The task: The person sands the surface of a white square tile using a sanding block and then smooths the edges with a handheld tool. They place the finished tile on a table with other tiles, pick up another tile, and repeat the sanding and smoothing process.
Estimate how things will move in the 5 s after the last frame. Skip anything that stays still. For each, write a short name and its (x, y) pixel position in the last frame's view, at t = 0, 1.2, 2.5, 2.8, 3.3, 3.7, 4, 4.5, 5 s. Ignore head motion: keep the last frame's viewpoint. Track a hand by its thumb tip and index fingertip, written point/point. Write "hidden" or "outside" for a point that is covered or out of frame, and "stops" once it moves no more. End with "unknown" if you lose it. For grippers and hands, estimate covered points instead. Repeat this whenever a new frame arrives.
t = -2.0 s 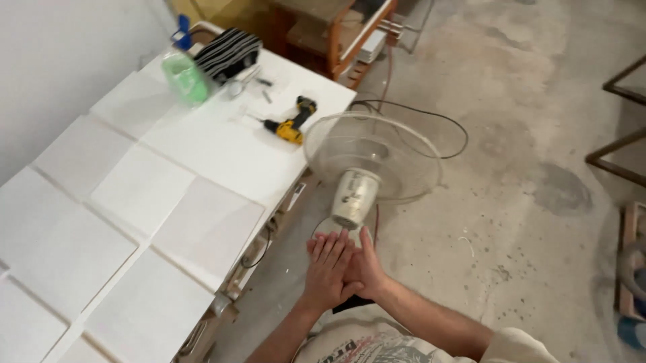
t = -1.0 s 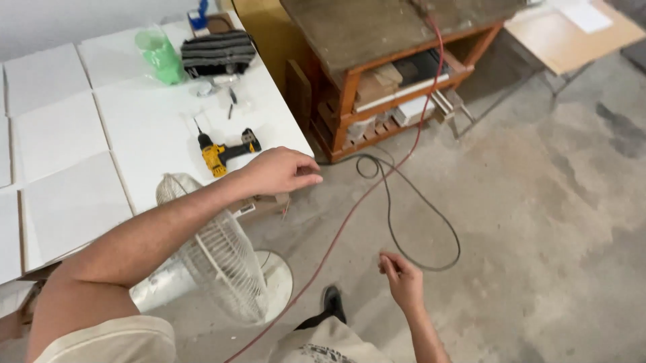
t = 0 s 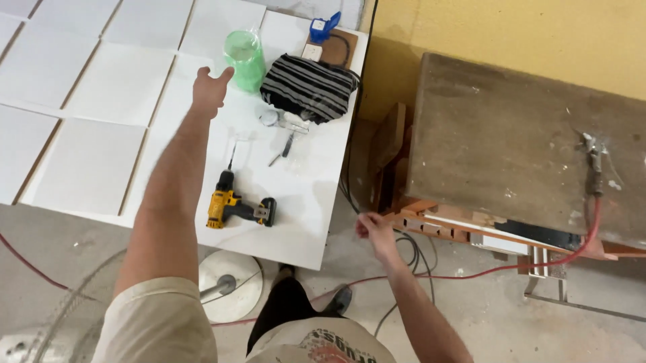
black and gray striped cloth: (308, 88) (307, 89) (374, 120) hidden hidden hidden hidden hidden hidden
left hand: (230, 68)/(206, 70) (253, 31)/(248, 47) (447, 247)/(446, 232) outside outside outside outside outside outside
right hand: (361, 215)/(357, 220) (342, 118)/(350, 132) (448, 285)/(429, 295) outside outside outside outside outside outside

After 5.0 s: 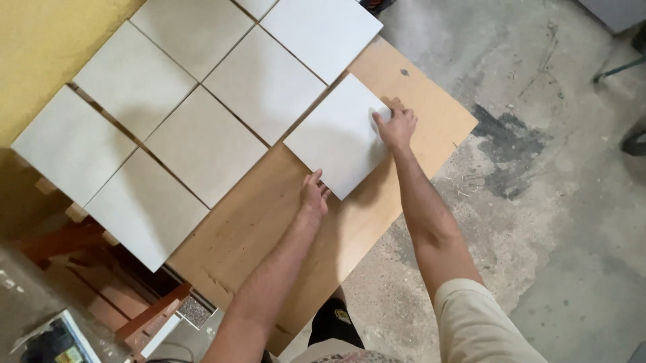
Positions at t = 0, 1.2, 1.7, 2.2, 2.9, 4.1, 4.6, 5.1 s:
white square tile: (339, 136) outside outside outside outside outside outside outside
black sanding block: (55, 344) (55, 344) (55, 344) (57, 355) outside outside outside outside
left hand: (322, 163)/(311, 170) outside outside outside outside outside outside outside
right hand: (373, 113)/(391, 109) outside outside outside outside outside outside outside

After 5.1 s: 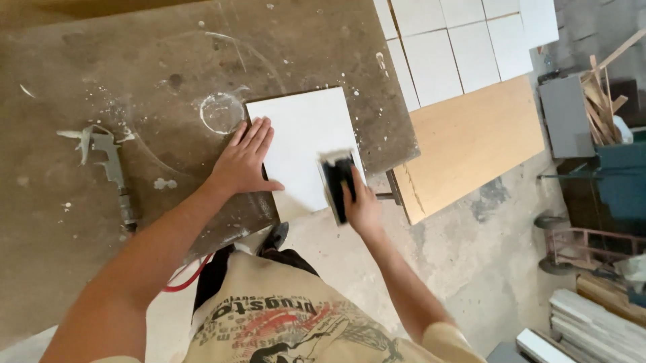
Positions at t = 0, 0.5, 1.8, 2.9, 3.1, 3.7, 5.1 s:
black sanding block: (342, 187) (352, 184) (311, 174) (326, 110) (296, 138) (348, 124) (311, 129)
right hand: (342, 188)/(351, 169) (355, 187)/(361, 166) (313, 176)/(322, 155) (326, 106)/(338, 86) (296, 136)/(303, 113) (351, 123)/(361, 101) (312, 127)/(325, 106)

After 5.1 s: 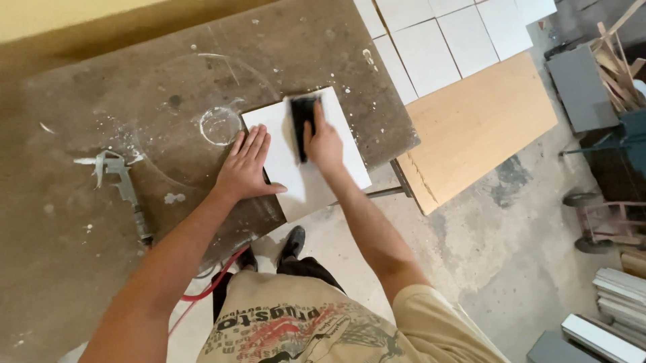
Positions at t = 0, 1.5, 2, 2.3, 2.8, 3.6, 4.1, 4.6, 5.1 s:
white square tile: (306, 152) (314, 170) (301, 171) (307, 167) (304, 163) (302, 162) stops
black sanding block: (306, 128) (391, 139) (391, 139) (389, 136) (343, 193) (320, 163) (315, 160) (322, 172) (346, 180)
left hand: (286, 193)/(268, 135) (294, 221)/(300, 231) (317, 229)/(325, 234) (289, 202)/(279, 165) (285, 188)/(259, 148) (285, 215)/(269, 152) stops
right hand: (307, 125)/(316, 103) (301, 118)/(305, 114) (300, 120)/(300, 101) (386, 133)/(397, 126) (344, 195)/(352, 176) (322, 163)/(330, 145) (318, 160)/(327, 142) (325, 171)/(333, 153) (351, 181)/(356, 164)

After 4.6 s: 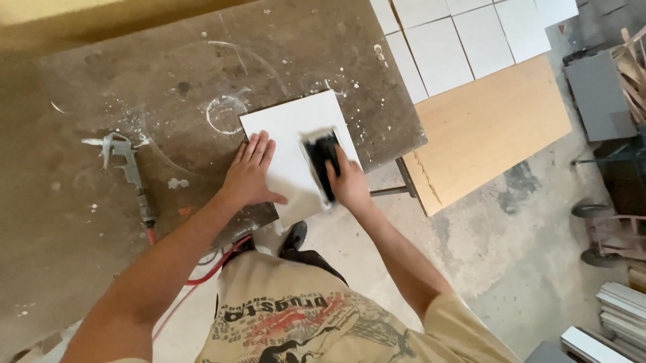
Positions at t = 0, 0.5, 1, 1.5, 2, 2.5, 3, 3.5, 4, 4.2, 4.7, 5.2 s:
black sanding block: (324, 165) (347, 175) (354, 181) (351, 174) (342, 193) (315, 205) (324, 205) (312, 151) (326, 122) (285, 143) (295, 166) (258, 127)
left hand: (285, 206)/(272, 143) (286, 205)/(271, 142) (287, 206)/(272, 143) (288, 207)/(275, 144) (287, 206)/(272, 143) (288, 204)/(272, 143) (287, 206)/(272, 144) (284, 207)/(270, 144) (284, 208)/(270, 142) (283, 209)/(267, 141) (284, 202)/(245, 147) (289, 226)/(266, 189)
right hand: (327, 165)/(336, 148) (352, 177)/(359, 160) (357, 183)/(365, 165) (356, 173)/(363, 157) (341, 195)/(352, 179) (316, 207)/(327, 191) (324, 204)/(337, 191) (314, 150)/(324, 134) (327, 118)/(338, 104) (287, 140)/(294, 121) (299, 167)/(303, 146) (257, 123)/(263, 103)

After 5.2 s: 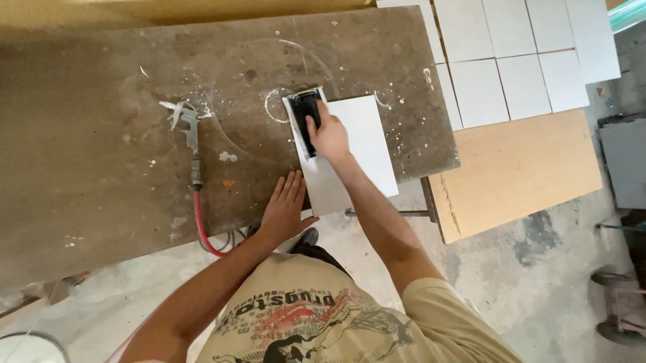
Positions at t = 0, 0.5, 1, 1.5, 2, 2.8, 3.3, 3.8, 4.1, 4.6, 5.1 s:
white square tile: (343, 153) (346, 149) (345, 158) (345, 158) (345, 158) (345, 160) (346, 160) (346, 161) (346, 160) (343, 160) (331, 158)
black sanding block: (308, 122) (375, 190) (431, 155) (426, 158) stops
gray air blow gun with red hose: (191, 133) (191, 133) (191, 133) (191, 133) (270, 170) (322, 188) (341, 181) (345, 163) (342, 161) (359, 164) (390, 173)
left hand: (318, 219)/(304, 180) (319, 213)/(306, 176) (320, 214)/(308, 175) (255, 170)/(236, 157) (266, 203)/(255, 200) (303, 163)/(304, 145) (307, 126)/(302, 109) (305, 113)/(303, 109) (300, 108)/(300, 108) (323, 108)/(321, 108) (375, 103)/(374, 104)
right hand: (308, 118)/(318, 101) (380, 193)/(389, 178) (406, 157)/(417, 142) (397, 179)/(397, 171) (267, 199)/(282, 180) (314, 183)/(324, 187) (331, 177)/(332, 185) (336, 160)/(340, 165) (331, 157)/(336, 164) (352, 159)/(354, 171) (381, 168)/(379, 179)

